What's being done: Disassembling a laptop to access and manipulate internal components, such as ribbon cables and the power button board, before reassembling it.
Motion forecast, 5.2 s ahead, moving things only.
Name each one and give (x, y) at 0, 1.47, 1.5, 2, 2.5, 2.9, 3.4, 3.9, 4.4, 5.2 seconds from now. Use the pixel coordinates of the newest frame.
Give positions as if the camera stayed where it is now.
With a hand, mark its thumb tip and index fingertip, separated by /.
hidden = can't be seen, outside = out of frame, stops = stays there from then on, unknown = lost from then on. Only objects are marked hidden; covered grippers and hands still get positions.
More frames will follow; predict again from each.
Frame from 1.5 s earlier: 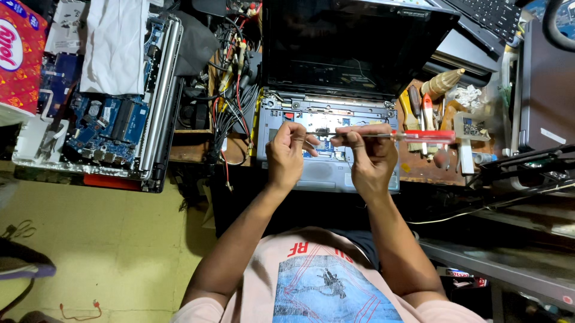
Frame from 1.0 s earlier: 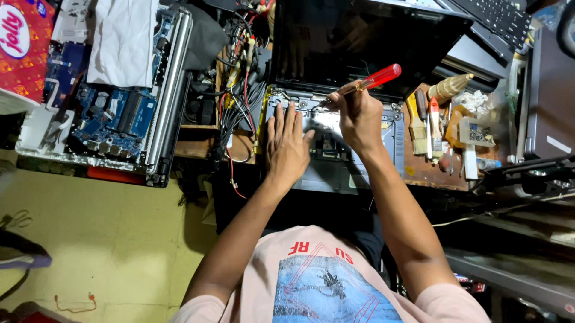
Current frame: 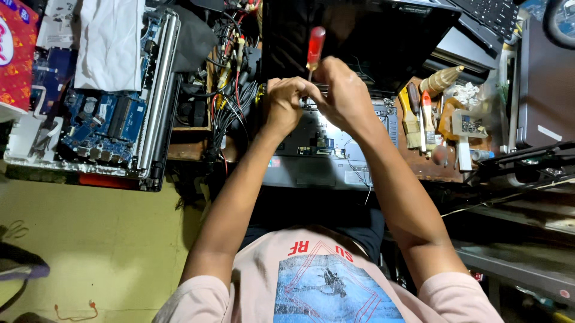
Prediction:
red-handled screwdriver: (313, 61) (316, 63) (318, 67) (351, 116) (365, 110) stops
left hand: (293, 97)/(314, 97) (306, 94)/(312, 95) (305, 95)/(313, 92) (306, 135)/(296, 115) (308, 135)/(299, 116) (304, 134)/(294, 118) (292, 147)/(291, 117) (302, 136)/(299, 113) (302, 132)/(301, 113) (294, 129)/(295, 114)
right hand: (305, 85)/(322, 80) (308, 79)/(306, 78) (311, 83)/(305, 82) (363, 139)/(368, 137) (315, 123)/(310, 116) (300, 113)/(301, 111) (301, 113)/(306, 116) (313, 125)/(306, 116) (314, 122)/(306, 116) (312, 126)/(303, 114)

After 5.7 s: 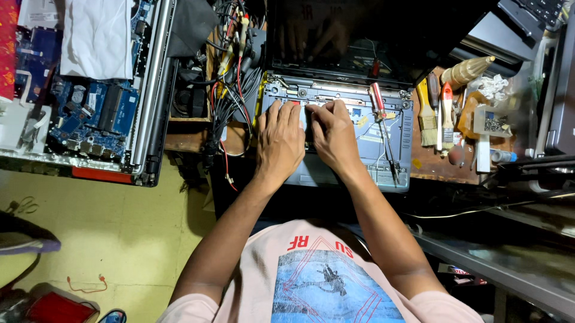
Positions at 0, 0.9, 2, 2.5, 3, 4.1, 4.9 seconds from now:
red-handled screwdriver: (378, 104) (378, 104) (378, 104) (378, 104) (378, 104) (428, 116) (438, 106)
thin black and white wires with yellow tape: (366, 136) (366, 136) (366, 136) (366, 136) (366, 136) (366, 136) (408, 132)
left hand: (298, 124)/(299, 107) (303, 105)/(272, 71) (297, 105)/(282, 79) (295, 103)/(284, 78) (307, 103)/(282, 77) (396, 148)/(388, 135) (379, 143)/(380, 136)
right hand: (317, 116)/(308, 106) (318, 116)/(308, 107) (318, 113)/(307, 103) (311, 117)/(306, 104) (399, 123)/(396, 110) (426, 158)/(432, 158) (394, 109)/(398, 112)

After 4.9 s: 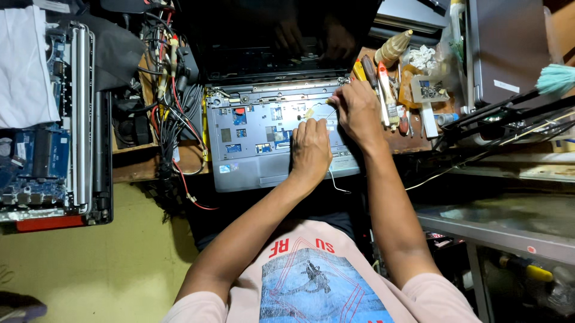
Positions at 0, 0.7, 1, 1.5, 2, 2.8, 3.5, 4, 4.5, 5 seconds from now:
thin black and white wires with yellow tape: (311, 115) (317, 114) (319, 112) (324, 107) (330, 104) (316, 100) (310, 103) (315, 103) (303, 109) (300, 115)
left hand: (325, 132)/(325, 125) (310, 120)/(314, 118) (310, 120)/(316, 116) (322, 114)/(323, 111) (330, 105)/(328, 107) (314, 105)/(310, 105) (307, 107)/(307, 105) (316, 106)/(313, 106) (299, 114)/(298, 114) (300, 119)/(302, 118)
right hand: (332, 97)/(337, 98) (344, 114)/(342, 110) (344, 118)/(339, 108) (342, 115)/(337, 108) (339, 115)/(335, 107) (338, 114)/(335, 106) (328, 117)/(321, 106) (328, 117)/(321, 107) (321, 119)/(319, 107) (319, 120)/(314, 111)

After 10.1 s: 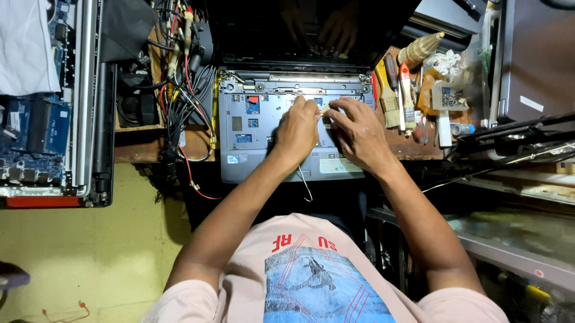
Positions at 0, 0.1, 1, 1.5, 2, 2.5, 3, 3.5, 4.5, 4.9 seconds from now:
thin black and white wires with yellow tape: (321, 113) (320, 112) (320, 111) (318, 111) (312, 112) (302, 123) (296, 131) (289, 129) (317, 138) (324, 130)
left hand: (314, 115)/(317, 119) (312, 115)/(315, 118) (312, 117)/(314, 117) (309, 114)/(310, 113) (308, 111)/(307, 108) (295, 118)/(297, 107) (303, 111)/(302, 97) (324, 174)/(300, 168) (298, 167)/(298, 170) (320, 175)/(296, 123)
right hand: (335, 125)/(326, 115) (334, 127)/(326, 116) (331, 127)/(324, 115) (331, 129)/(326, 110) (332, 133)/(333, 121) (289, 172)/(293, 164) (308, 167)/(293, 172) (303, 161)/(296, 156) (313, 159)/(311, 159) (332, 125)/(332, 121)

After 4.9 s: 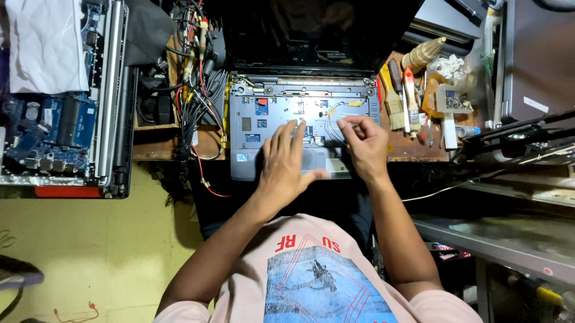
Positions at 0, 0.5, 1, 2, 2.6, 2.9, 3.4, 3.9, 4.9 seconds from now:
thin black and white wires with yellow tape: (331, 129) (328, 124) (328, 120) (326, 121) (325, 121) (327, 116) (325, 110) (323, 112) (326, 121)
left hand: (327, 172)/(304, 121) (299, 180)/(311, 141) (300, 180)/(313, 139) (302, 180)/(314, 137) (302, 180)/(313, 136) (301, 179)/(314, 136) (313, 166)/(286, 148) (299, 178)/(316, 112) (300, 185)/(318, 118)
right hand: (338, 124)/(339, 121) (344, 111)/(345, 111) (339, 109)/(343, 110) (335, 118)/(332, 119) (332, 125)/(331, 124) (332, 109)/(335, 106) (333, 105)/(329, 101) (323, 101)/(324, 104) (348, 103)/(341, 96)

